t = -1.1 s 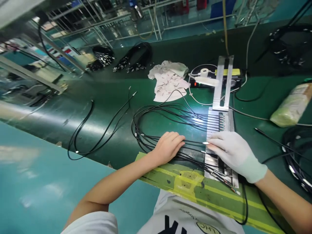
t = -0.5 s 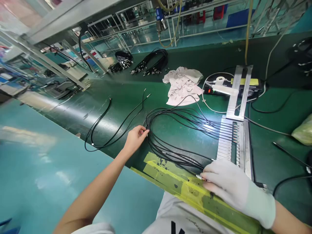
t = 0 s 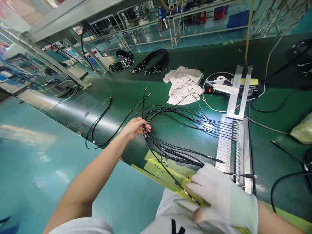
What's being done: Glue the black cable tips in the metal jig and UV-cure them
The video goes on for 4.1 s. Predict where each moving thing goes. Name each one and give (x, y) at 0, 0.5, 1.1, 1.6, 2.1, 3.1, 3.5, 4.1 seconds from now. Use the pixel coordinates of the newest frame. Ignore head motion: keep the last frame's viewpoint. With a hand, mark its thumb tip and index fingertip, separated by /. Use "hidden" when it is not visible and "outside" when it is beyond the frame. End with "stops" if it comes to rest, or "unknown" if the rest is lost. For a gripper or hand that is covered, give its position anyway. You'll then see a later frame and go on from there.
black cable with white tag: hidden hidden hidden (159, 124) (168, 123) (174, 122) (172, 122) (174, 119)
left hand: (150, 123)/(145, 124) (149, 125)/(153, 124) (151, 115)/(158, 115) (152, 124)/(155, 125) (206, 145)/(205, 144) (223, 152)/(220, 153) (204, 145)/(204, 144) (222, 136)/(224, 137)
right hand: (190, 216)/(193, 194) (196, 152)/(188, 146) (157, 162)/(159, 155) (178, 113)/(177, 113) (256, 143)/(248, 140) (234, 153)/(235, 156) (241, 149)/(242, 152) (261, 136)/(254, 133)

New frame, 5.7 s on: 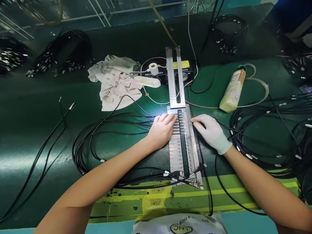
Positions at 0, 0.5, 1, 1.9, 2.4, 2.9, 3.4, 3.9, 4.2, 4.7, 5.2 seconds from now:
black cable with white tag: hidden hidden hidden (68, 189) (72, 184) (73, 183) (82, 168) (98, 151) (104, 145) (113, 139) (113, 138)
left hand: (172, 125)/(179, 117) (172, 125)/(178, 118) (171, 142)/(178, 137) (162, 178)/(161, 178) (172, 175)/(176, 171) (148, 169)/(151, 163) (159, 160)/(161, 157) (167, 140)/(175, 137) (165, 137)/(174, 135) (166, 138)/(176, 133) (165, 139)/(174, 134)
right hand: (195, 122)/(191, 121) (195, 123)/(192, 122) (197, 124)/(192, 123) (199, 133)/(193, 130) (176, 175)/(179, 173) (179, 165)/(180, 166) (201, 127)/(195, 125) (206, 122)/(196, 123) (203, 121)/(195, 123) (202, 121)/(194, 123) (201, 121)/(194, 123)

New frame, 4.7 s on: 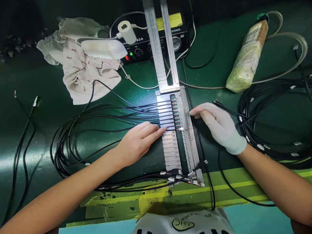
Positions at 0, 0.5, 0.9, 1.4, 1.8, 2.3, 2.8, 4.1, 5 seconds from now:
black cable with white tag: (62, 159) (66, 156) (65, 155) (64, 156) (67, 155) (69, 155) (73, 151) outside (2, 217)
left hand: (156, 137)/(168, 130) (155, 139)/(165, 132) (157, 142)/(166, 134) (155, 140)/(166, 132) (156, 139)/(168, 132) (157, 137)/(169, 131) (154, 140)/(165, 131) (151, 169)/(158, 168) (149, 171)/(156, 169)
right hand: (203, 112)/(192, 115) (201, 112)/(192, 115) (200, 113)/(191, 115) (200, 113)/(192, 115) (201, 112)/(192, 115) (201, 112)/(192, 115) (200, 112)/(192, 114) (188, 163)/(187, 172) (186, 165)/(183, 169)

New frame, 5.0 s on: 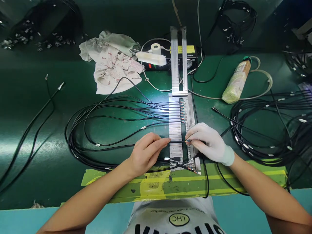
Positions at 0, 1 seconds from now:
bundle of looped black cables: (70, 141) (80, 148)
black cable with white tag: (73, 144) (55, 170)
left hand: (161, 146)/(170, 140) (50, 174)/(46, 160)

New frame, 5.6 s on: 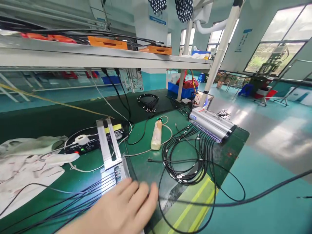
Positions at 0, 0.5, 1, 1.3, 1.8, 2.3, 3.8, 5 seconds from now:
left hand: (147, 191)/(165, 172) (145, 174)/(150, 171) outside outside outside outside (94, 222)/(101, 217) (95, 220)/(109, 206)

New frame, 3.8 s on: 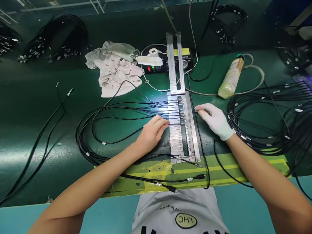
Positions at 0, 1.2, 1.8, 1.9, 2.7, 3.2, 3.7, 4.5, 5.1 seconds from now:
black cable with white tag: hidden hidden (94, 154) (94, 154) (92, 153) (100, 145) (106, 139) (110, 137) (108, 138)
left hand: (167, 125)/(170, 125) (164, 124)/(173, 122) (188, 160)/(189, 157) (188, 155)/(188, 155) (167, 138)/(171, 132) (162, 130)/(172, 126) (163, 128)/(175, 122) (165, 125)/(177, 122) (163, 125)/(176, 123)
right hand: (200, 112)/(196, 110) (199, 110)/(194, 111) (198, 112)/(194, 112) (198, 115)/(194, 114) (190, 125)/(188, 124) (195, 116)/(191, 115) stops

